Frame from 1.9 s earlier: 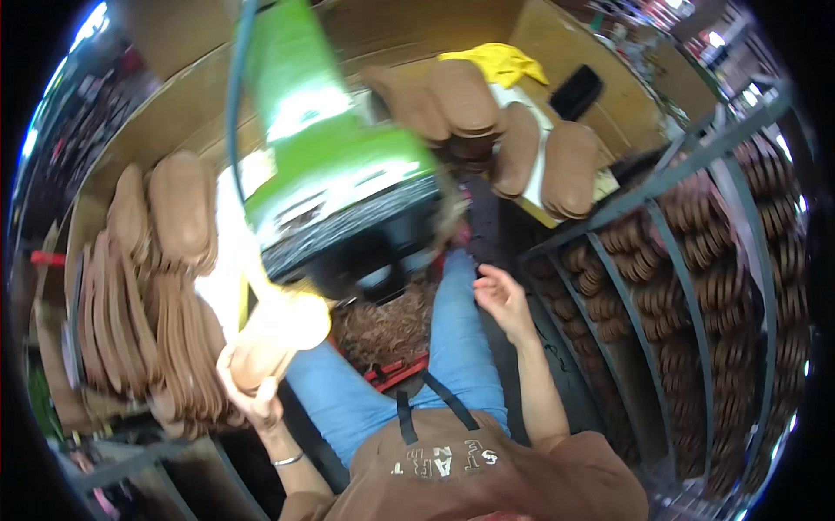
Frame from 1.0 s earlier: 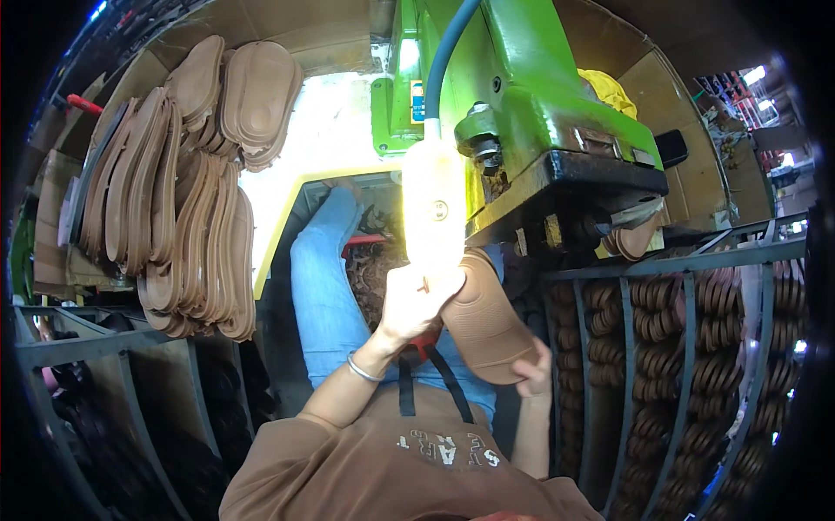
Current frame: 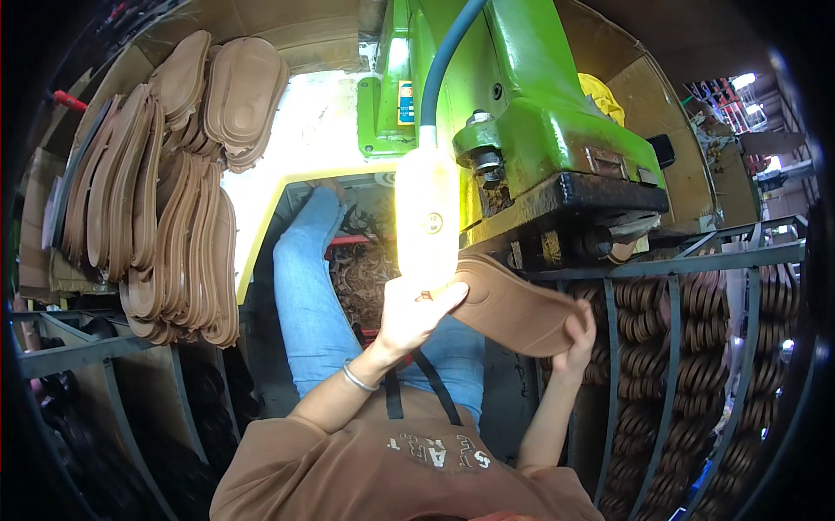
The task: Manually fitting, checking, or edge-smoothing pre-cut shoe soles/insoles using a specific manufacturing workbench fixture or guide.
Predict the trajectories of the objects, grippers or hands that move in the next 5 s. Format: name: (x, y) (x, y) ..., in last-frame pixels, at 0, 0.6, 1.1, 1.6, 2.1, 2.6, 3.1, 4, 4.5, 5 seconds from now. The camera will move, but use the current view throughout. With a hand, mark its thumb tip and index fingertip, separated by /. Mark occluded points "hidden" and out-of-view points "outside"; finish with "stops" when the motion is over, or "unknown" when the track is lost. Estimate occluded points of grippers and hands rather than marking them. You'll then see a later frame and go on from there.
brown shoe sole: (511, 309) (423, 291) (439, 287) (387, 298) (433, 296) (400, 302) (402, 318) (458, 319) (489, 310) (483, 316)
left hand: (459, 287)/(456, 286) (355, 296)/(350, 268) (373, 303)/(367, 281) (309, 315)/(300, 286) (394, 278)/(367, 268) (409, 306)/(373, 293) (392, 313)/(364, 311) (456, 280)/(451, 267) (439, 288)/(429, 266) (464, 274)/(461, 266)
right hand: (568, 320)/(581, 303) (523, 257)/(532, 230) (544, 252)/(550, 230) (471, 270)/(486, 236) (519, 264)/(534, 248) (466, 272)/(477, 242) (451, 272)/(457, 257) (438, 359)/(445, 328) (551, 341)/(552, 329) (488, 375)/(485, 361)

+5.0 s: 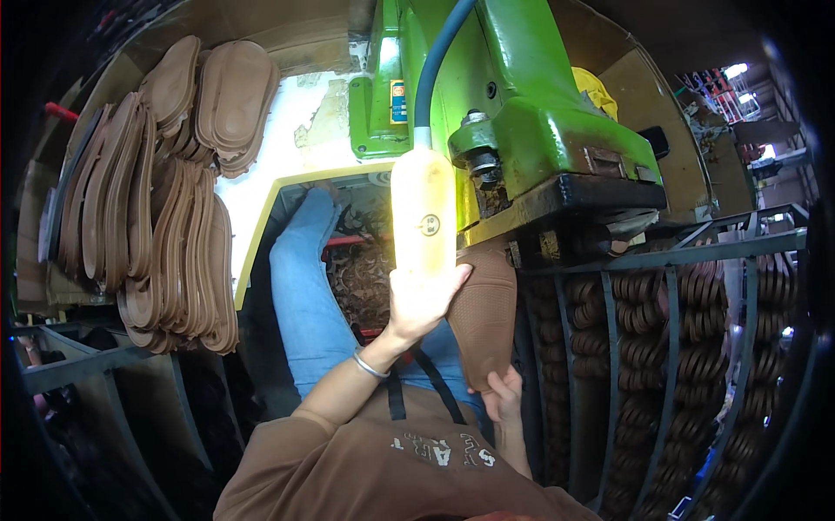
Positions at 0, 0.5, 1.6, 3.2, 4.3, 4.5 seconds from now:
brown shoe sole: (483, 313) (486, 316) (389, 306) (448, 296) (626, 173) (594, 172)
brown shoe sole: (235, 95) (235, 95) (235, 95) (235, 95) (235, 95) (249, 79)
left hand: (462, 271)/(459, 263) (457, 279)/(453, 268) (308, 323)/(305, 306) (368, 291)/(365, 271) (233, 141)/(203, 139) (239, 125)/(209, 129)
right hand: (489, 371)/(486, 357) (507, 372)/(503, 357) (465, 276)/(471, 242) (543, 279)/(544, 270) (625, 249)/(623, 237) (581, 199)/(573, 196)

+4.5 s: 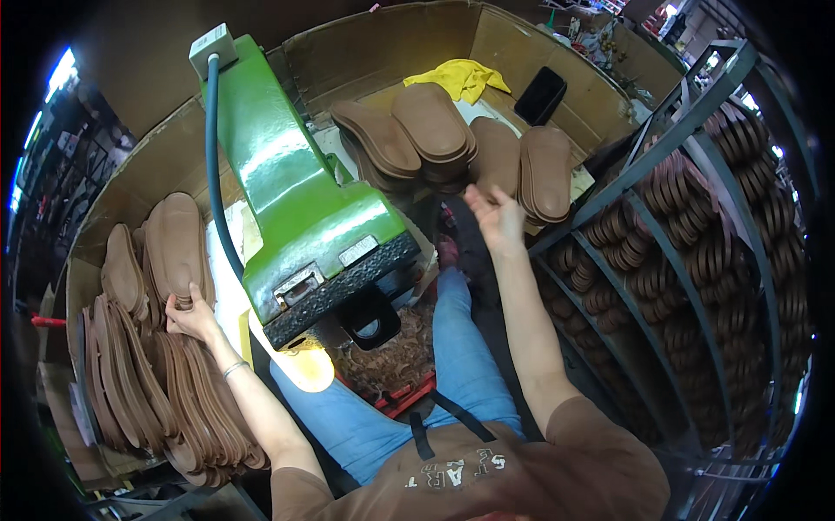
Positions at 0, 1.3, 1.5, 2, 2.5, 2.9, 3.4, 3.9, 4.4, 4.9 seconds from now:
brown shoe sole: (176, 247) (340, 370) (404, 378) (428, 367) (436, 325) (364, 363) (359, 363) (359, 388) (355, 376) (376, 385)
left hand: (190, 285)/(170, 298) (315, 368)/(267, 351) (385, 364)/(368, 342) (403, 349)/(398, 337) (393, 353)/(379, 336) (316, 384)/(307, 367) (304, 381)/(296, 362) (347, 423)/(335, 414) (335, 388)/(311, 380) (385, 350)/(377, 345)
right hand: (495, 189)/(489, 189) (416, 389)/(407, 327) (447, 404)/(438, 382) (476, 407)/(464, 383) (512, 248)/(505, 232) (455, 288)/(447, 269) (450, 297)/(448, 268) (395, 327)/(389, 307) (427, 303)/(419, 279) (386, 339)/(378, 317)

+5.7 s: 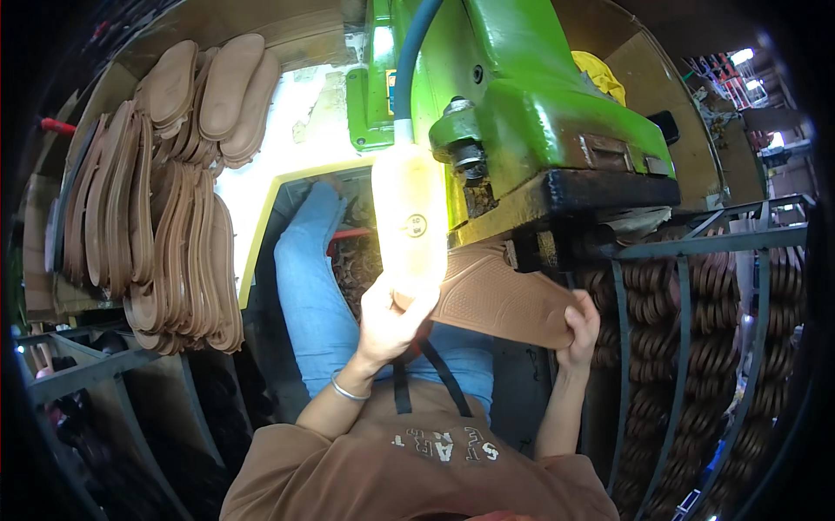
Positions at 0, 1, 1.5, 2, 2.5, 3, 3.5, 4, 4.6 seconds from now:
brown shoe sole: (493, 298) (486, 314) (495, 301) (439, 288) (442, 285) (386, 307) (456, 309) (600, 166) (585, 162)
left hand: (433, 290)/(427, 269) (462, 269)/(450, 259) (460, 270)/(450, 261) (365, 284)/(359, 263) (374, 296)/(359, 276) (299, 317)/(289, 308) (416, 352)/(414, 336) (256, 119)/(217, 123) (242, 163)/(216, 165)
right hand: (568, 310)/(567, 298) (512, 361)/(511, 338) (545, 335)/(542, 318) (542, 250)/(541, 238) (549, 261)/(555, 238) (464, 267)/(466, 247) (479, 273)/(487, 259) (606, 196)/(615, 204) (504, 249)/(518, 237)

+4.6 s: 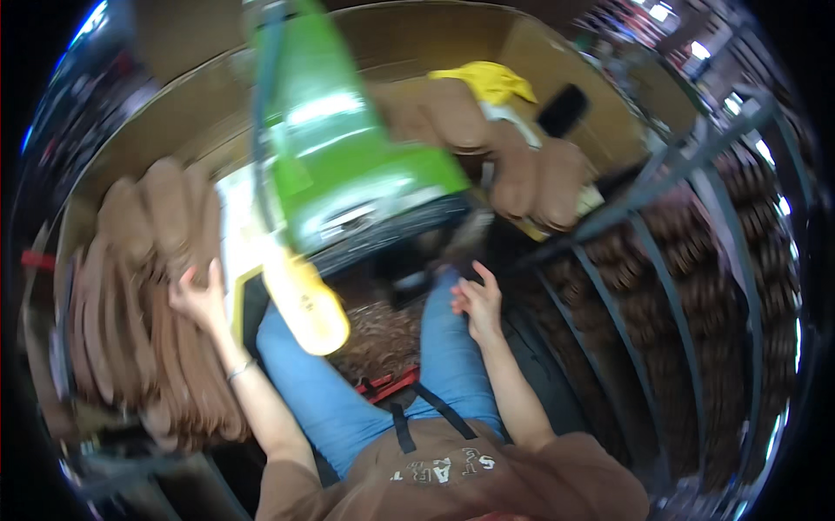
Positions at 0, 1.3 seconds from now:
brown shoe sole: (168, 211) (415, 355)
left hand: (212, 266)/(191, 272) (424, 308)/(419, 298)
right hand: (463, 280)/(475, 264) (424, 408)/(413, 383)

